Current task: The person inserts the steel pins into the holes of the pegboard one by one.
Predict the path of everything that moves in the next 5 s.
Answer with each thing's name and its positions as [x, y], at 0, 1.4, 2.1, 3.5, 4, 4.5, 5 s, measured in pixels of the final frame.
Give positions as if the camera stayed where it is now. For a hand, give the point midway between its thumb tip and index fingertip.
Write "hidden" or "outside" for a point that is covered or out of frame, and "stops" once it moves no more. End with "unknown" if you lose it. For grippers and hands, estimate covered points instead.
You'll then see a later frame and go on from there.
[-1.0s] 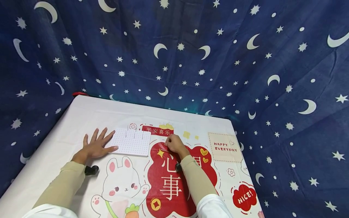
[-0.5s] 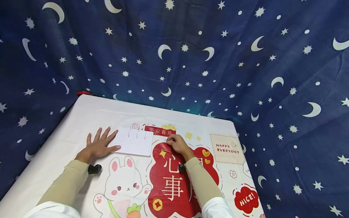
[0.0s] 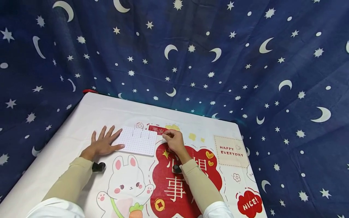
thin steel pin: [164, 134] [131, 138] stops
thin steel pin: hidden hidden hidden hidden [168, 150] [157, 142] [142, 141]
right hand: [163, 135] [130, 138] [131, 140] [170, 152] [169, 152] [156, 144] [142, 141]

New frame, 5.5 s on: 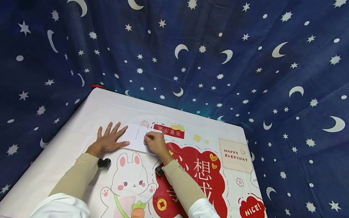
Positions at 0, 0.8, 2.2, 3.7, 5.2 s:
thin steel pin: hidden hidden hidden [176, 149] [152, 139]
right hand: [145, 138] [145, 137] [144, 140] [176, 152] [153, 140]

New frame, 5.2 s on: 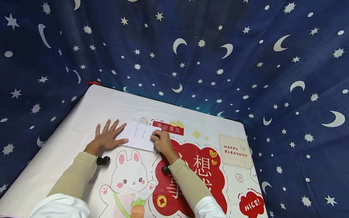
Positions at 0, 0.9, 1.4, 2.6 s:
right hand: [152, 137] [151, 138] [171, 144] [150, 144]

